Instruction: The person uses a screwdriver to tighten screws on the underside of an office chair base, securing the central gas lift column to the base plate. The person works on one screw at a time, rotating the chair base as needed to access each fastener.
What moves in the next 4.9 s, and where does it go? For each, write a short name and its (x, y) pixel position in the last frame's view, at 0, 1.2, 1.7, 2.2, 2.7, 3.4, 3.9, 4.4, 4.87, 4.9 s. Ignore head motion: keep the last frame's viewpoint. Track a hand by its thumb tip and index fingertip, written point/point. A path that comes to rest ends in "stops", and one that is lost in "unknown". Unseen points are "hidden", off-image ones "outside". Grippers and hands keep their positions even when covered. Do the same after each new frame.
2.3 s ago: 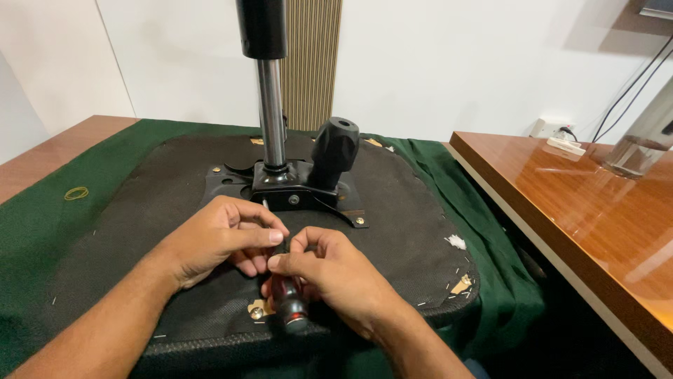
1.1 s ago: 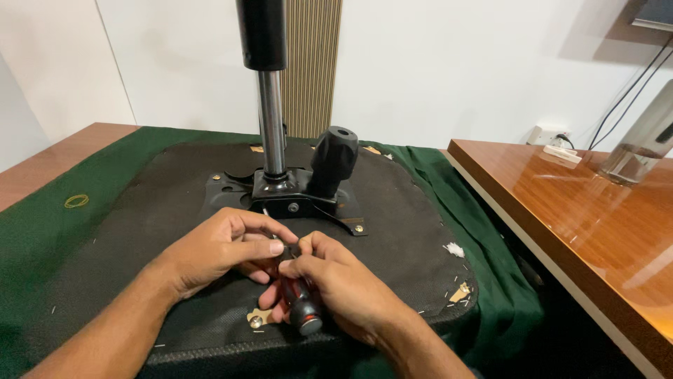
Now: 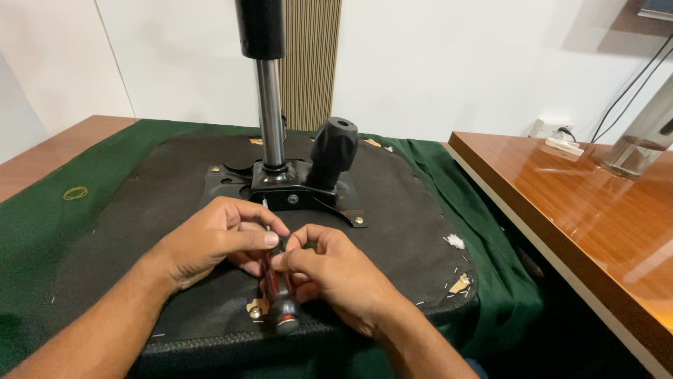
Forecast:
left hand: (273, 235)/(286, 235) (277, 234)/(284, 238) (271, 231)/(280, 230) (277, 234)/(281, 235) (267, 232)/(278, 230) (270, 233)/(283, 229) (274, 232)/(278, 232) (267, 229)/(278, 224) (277, 230)/(280, 228) (277, 230)/(281, 229)
right hand: (280, 257)/(288, 259) (264, 275)/(285, 259) (266, 265)/(285, 259) (256, 284)/(283, 268) (266, 266)/(281, 259) (276, 265)/(286, 256) (262, 270)/(281, 256) (282, 245)/(292, 249) (269, 252)/(286, 249) (267, 255)/(287, 249)

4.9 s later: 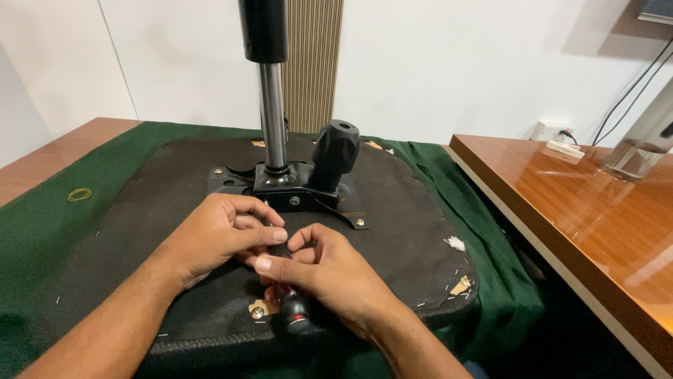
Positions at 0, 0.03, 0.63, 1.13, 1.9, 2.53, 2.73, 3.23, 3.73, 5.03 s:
right hand: (271, 253)/(288, 251) (270, 257)/(289, 250) (277, 249)/(285, 252) (276, 265)/(280, 264) (278, 263)/(277, 272) (257, 272)/(276, 282) (266, 271)/(275, 280) (278, 258)/(276, 274) (267, 264)/(279, 278) (275, 262)/(273, 271)

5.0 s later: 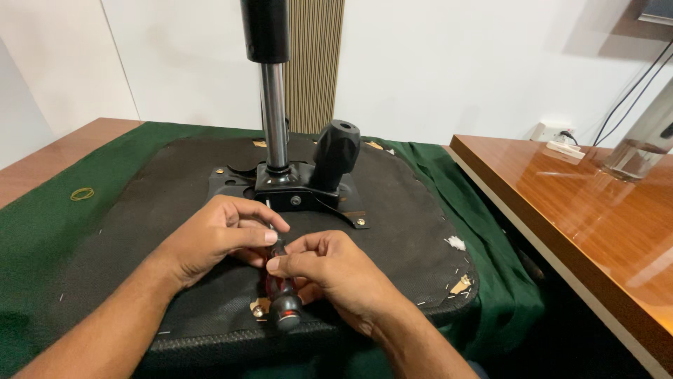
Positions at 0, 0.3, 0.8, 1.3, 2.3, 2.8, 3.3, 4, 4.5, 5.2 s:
right hand: (275, 263)/(274, 271) (271, 260)/(276, 269) (283, 261)/(279, 269) (272, 259)/(278, 274) (263, 271)/(274, 285) (275, 264)/(275, 282) (267, 271)/(276, 283) (274, 260)/(276, 278) (278, 262)/(276, 278) (272, 264)/(278, 280)

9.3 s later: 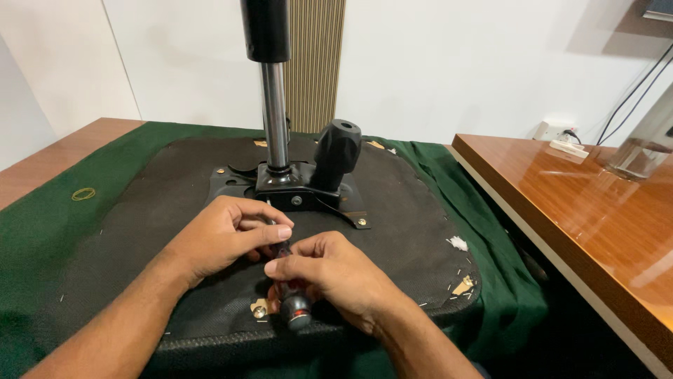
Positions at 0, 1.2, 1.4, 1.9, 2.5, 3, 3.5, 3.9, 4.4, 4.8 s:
red and black screwdriver: (287, 275) (266, 282) (260, 284) (263, 284) (263, 281) (273, 280) (259, 281) (268, 281) stops
left hand: (284, 232)/(291, 231) (270, 240)/(283, 233) (267, 241)/(275, 235) (279, 242)/(277, 241) (280, 238)/(275, 232) (275, 242)/(283, 234) (280, 238)/(273, 234) (274, 239)/(282, 233) (279, 240)/(275, 240) (275, 239)/(278, 233)
right hand: (273, 265)/(279, 283) (269, 282)/(271, 283) (269, 281)/(275, 272) (245, 285)/(271, 280) (245, 276)/(263, 287) (271, 270)/(267, 282) (243, 281)/(273, 288) (265, 275)/(268, 285) (246, 284)/(272, 286) (260, 268)/(263, 284)

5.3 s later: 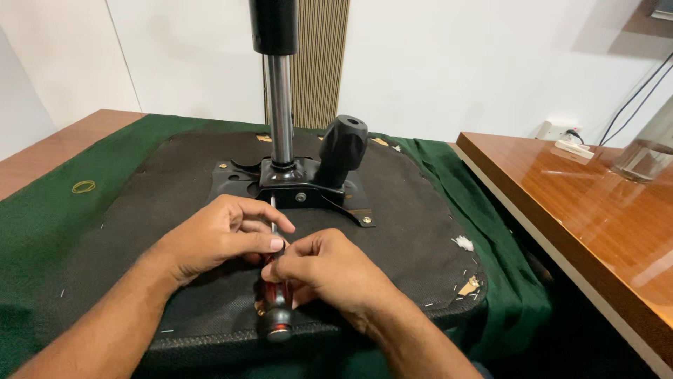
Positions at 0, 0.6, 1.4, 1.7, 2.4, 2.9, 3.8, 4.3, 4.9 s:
right hand: (266, 268)/(270, 283) (257, 272)/(266, 283) (251, 273)/(266, 282) (266, 270)/(274, 282) (265, 269)/(275, 282) (260, 264)/(275, 284) (256, 272)/(275, 290) (267, 259)/(269, 280) (274, 265)/(272, 282)

